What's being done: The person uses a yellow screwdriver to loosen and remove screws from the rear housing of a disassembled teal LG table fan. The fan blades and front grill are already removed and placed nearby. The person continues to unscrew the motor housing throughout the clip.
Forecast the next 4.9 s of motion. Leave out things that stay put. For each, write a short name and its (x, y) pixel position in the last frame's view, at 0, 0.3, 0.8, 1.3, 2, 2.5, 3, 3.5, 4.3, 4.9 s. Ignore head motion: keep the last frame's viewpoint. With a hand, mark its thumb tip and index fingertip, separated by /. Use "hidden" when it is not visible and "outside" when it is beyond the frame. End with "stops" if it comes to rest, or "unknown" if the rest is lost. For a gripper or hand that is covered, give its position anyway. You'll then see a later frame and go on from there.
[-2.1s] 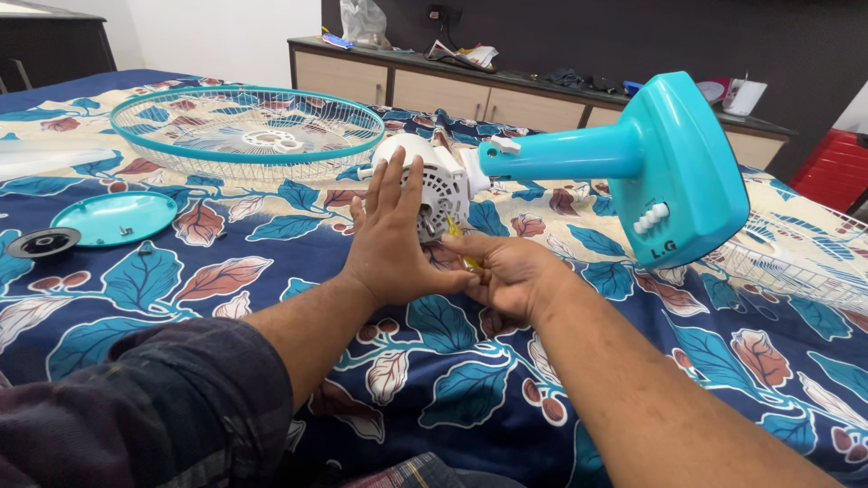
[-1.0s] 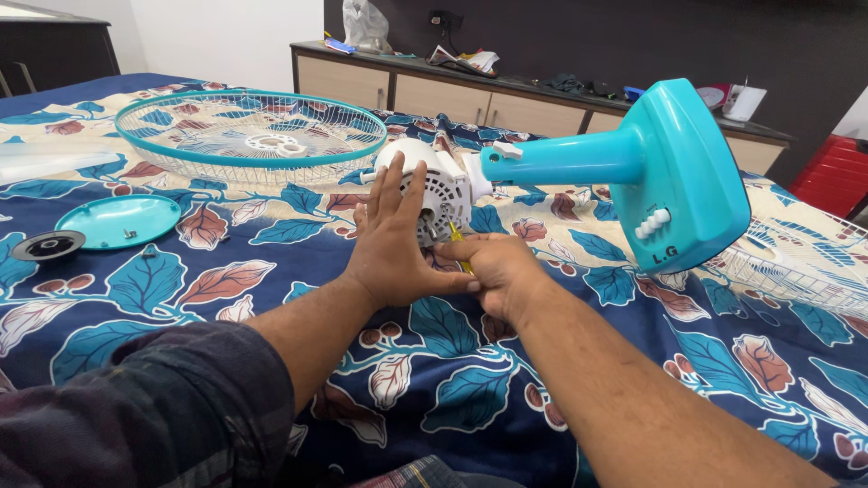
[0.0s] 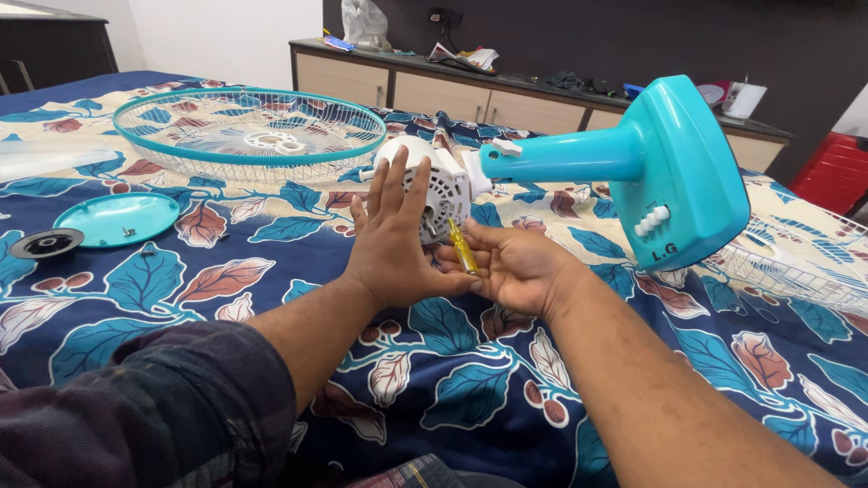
yellow screwdriver: (461, 247) (458, 245) (459, 243) (462, 240) (460, 244) (459, 245) (464, 249) hidden hidden (500, 268)
left hand: (469, 286)/(424, 161) (473, 285)/(420, 161) (472, 274)/(414, 158) (474, 277)/(415, 159) (476, 273)/(415, 158) (475, 276)/(417, 159) (469, 269)/(416, 160) (390, 206)/(374, 187) (395, 215)/(378, 192) (397, 215)/(380, 191)
right hand: (469, 227)/(450, 243) (454, 229)/(445, 230) (470, 223)/(447, 236) (466, 228)/(457, 233) (456, 227)/(445, 235) (455, 225)/(441, 233) (458, 251)/(458, 247) (457, 224)/(468, 216) (441, 212)/(452, 207) (448, 214)/(453, 207)

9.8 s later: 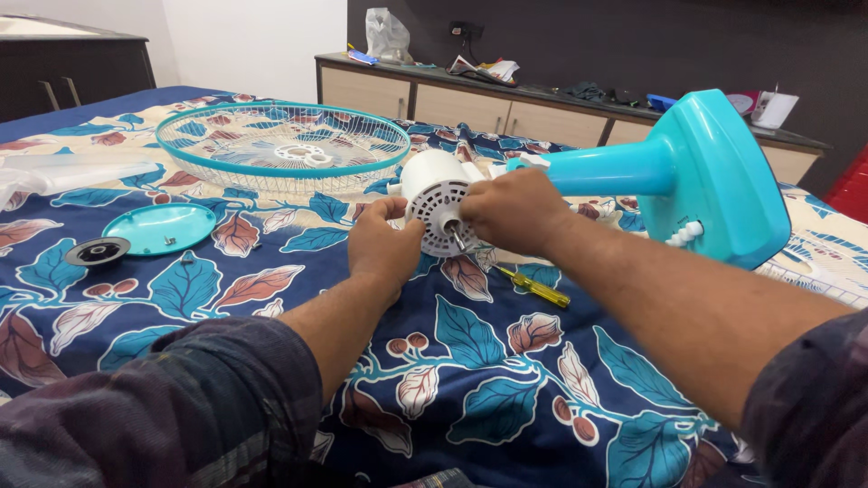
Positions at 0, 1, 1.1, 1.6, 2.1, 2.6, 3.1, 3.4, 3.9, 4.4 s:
left hand: (417, 223)/(403, 205) (416, 224)/(401, 205) (416, 223)/(402, 206) (403, 210)/(407, 205) stops

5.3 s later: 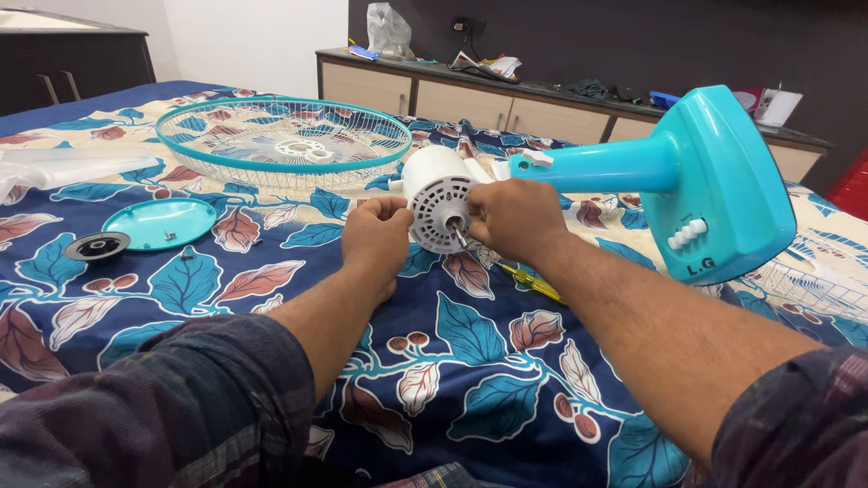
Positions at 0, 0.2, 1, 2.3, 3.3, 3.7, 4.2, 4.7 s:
yellow screwdriver: (534, 283) (534, 283) (534, 283) (534, 283) (534, 283) (530, 284) (523, 259) (486, 251)
left hand: (410, 214)/(408, 206) (409, 214)/(408, 206) (409, 215)/(401, 205) (435, 258)/(427, 261) (275, 212)/(255, 203) (425, 217)/(424, 225) (441, 233)/(440, 238) (465, 249)/(457, 222)
right hand: (469, 226)/(476, 217) (476, 227)/(480, 217) (458, 267)/(464, 259) (464, 263)/(461, 262) (475, 253)/(473, 244) (526, 281)/(538, 254) (527, 264)/(523, 275) (489, 246)/(473, 256)

